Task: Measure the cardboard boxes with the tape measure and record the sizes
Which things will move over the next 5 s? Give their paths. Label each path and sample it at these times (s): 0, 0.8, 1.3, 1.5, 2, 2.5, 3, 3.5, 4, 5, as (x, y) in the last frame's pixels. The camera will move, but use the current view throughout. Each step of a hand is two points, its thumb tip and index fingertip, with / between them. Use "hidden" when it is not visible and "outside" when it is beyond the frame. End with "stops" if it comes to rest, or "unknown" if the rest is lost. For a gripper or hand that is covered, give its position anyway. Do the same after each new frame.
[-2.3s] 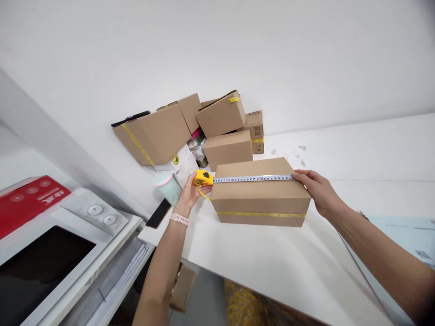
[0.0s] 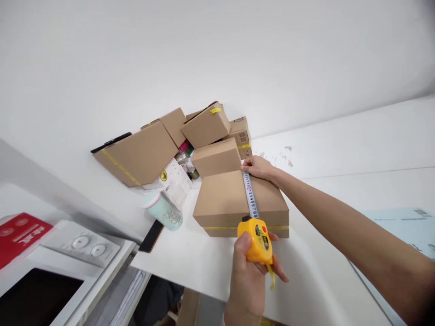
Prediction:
brown cardboard box with yellow tape: (240, 204) (255, 213) (253, 212) (263, 218) (275, 202) (273, 195) (270, 172) (269, 173) stops
yellow tape measure: (255, 240) (237, 280) (220, 261) (211, 252) (220, 210) (220, 197) (265, 230) (266, 229) (277, 232) (270, 241)
left hand: (247, 229)/(265, 230) (248, 308)/(230, 251) (224, 280)/(215, 240) (211, 267)/(208, 227) (224, 209)/(218, 198) (227, 194)/(220, 187) (277, 234)/(264, 209) (279, 227)/(271, 213) (294, 232)/(273, 215) (276, 245)/(270, 218)
right hand: (242, 169)/(243, 172) (234, 175)/(245, 177) (267, 165)/(259, 169) (270, 170)/(268, 167) (280, 152)/(277, 157) (270, 181)/(262, 174) (274, 136)/(274, 142) (276, 144)/(260, 141) (272, 145)/(259, 145) (275, 145)/(261, 147)

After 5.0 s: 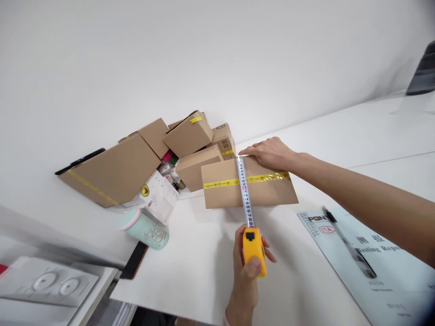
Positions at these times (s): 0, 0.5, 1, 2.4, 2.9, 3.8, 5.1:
brown cardboard box with yellow tape: (249, 182) (243, 196) stops
yellow tape measure: (254, 251) (244, 315) outside (231, 183) stops
black and clear pen: (349, 243) (349, 243) (349, 243) (388, 236) (366, 232) (363, 225) (362, 224)
left hand: (254, 258)/(250, 227) (233, 297)/(248, 278) unknown
right hand: (250, 153)/(239, 155) (263, 197)/(249, 196) (320, 251)/(297, 242) (331, 210)/(334, 224) (311, 221)/(321, 224) (316, 223)/(329, 234) (318, 224)/(331, 235)

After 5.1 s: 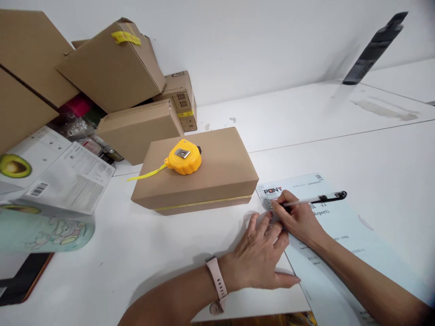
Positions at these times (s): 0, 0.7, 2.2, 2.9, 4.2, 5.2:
yellow tape measure: (184, 158) (184, 158) (184, 158) (184, 158) (185, 155) (213, 292)
black and clear pen: (309, 201) (311, 200) (310, 198) (310, 198) (289, 211) (290, 220)
left hand: (306, 285)/(286, 235) (306, 287)/(286, 236) (304, 285)/(286, 236) (304, 286)/(286, 236) (200, 161)/(179, 135) outside/(211, 284)
right hand: (271, 201)/(279, 209) (271, 201)/(281, 209) (273, 200)/(282, 208) (274, 201)/(283, 208) (292, 185)/(278, 177) (270, 265)/(235, 265)

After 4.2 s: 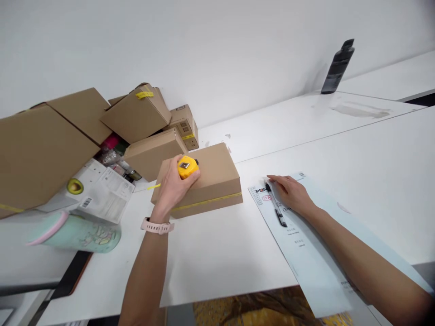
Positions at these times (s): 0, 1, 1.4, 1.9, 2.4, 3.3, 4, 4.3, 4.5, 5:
yellow tape measure: (188, 167) (214, 263) (161, 225) (141, 173) (149, 175) (147, 176) (210, 238) (209, 207) (213, 219) (220, 223)
left hand: (196, 169)/(181, 152) (212, 303)/(207, 248) (151, 240)/(156, 217) (131, 169)/(138, 170) (133, 170)/(143, 169) (137, 173)/(144, 171) (182, 263)/(202, 226) (173, 210)/(202, 203) (178, 222)/(206, 213) (191, 222)/(214, 214)
right hand: (277, 183)/(266, 178) (241, 227)/(223, 237) (256, 181)/(255, 181) (223, 153)/(230, 154) (220, 154)/(227, 158) (219, 157)/(228, 161) (189, 146)/(195, 148) (196, 146)/(200, 148) (196, 149)/(200, 152) (193, 150)/(200, 152)

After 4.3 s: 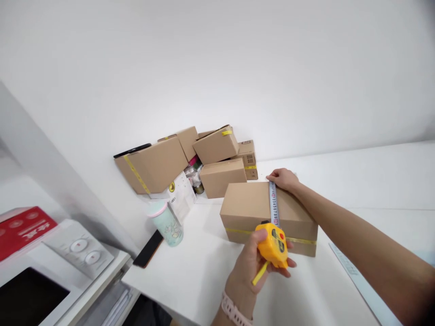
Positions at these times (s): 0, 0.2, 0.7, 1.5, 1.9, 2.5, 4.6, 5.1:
brown cardboard box with yellow tape: (266, 214) (266, 214) (266, 214) (272, 219) (284, 214) (273, 194) (265, 220) (267, 218)
yellow tape measure: (272, 244) (276, 260) (288, 269) (214, 236) (218, 229) (281, 262) hidden outside
left hand: (263, 228)/(282, 233) (267, 241)/(287, 246) (282, 246)/(298, 250) (211, 233)/(218, 224) (214, 224)/(224, 213) (292, 260)/(284, 237) unknown
right hand: (267, 177)/(271, 180) (266, 180)/(270, 184) (264, 180)/(270, 184) (315, 200)/(302, 191) (308, 167)/(304, 184) (292, 158)/(292, 172) (315, 209)/(309, 216) outside/(414, 250)

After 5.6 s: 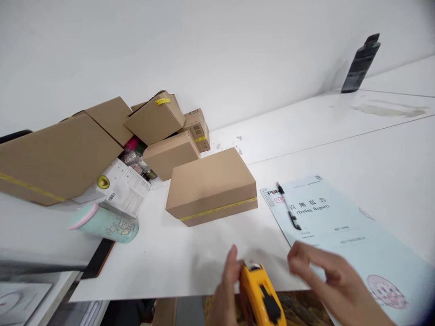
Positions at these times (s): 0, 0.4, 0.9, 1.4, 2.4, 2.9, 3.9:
yellow tape measure: (261, 295) (197, 167) (195, 170) stops
black and clear pen: (289, 206) (288, 208) (313, 180) (303, 193) (298, 194) stops
left hand: (257, 299)/(234, 251) (202, 173)/(192, 148) (276, 236)/(276, 214) (309, 268)/(290, 223) stops
right hand: (287, 259)/(301, 280) (275, 194)/(279, 190) (295, 181)/(294, 182) (267, 196)/(275, 203) (271, 198)/(282, 206) stops

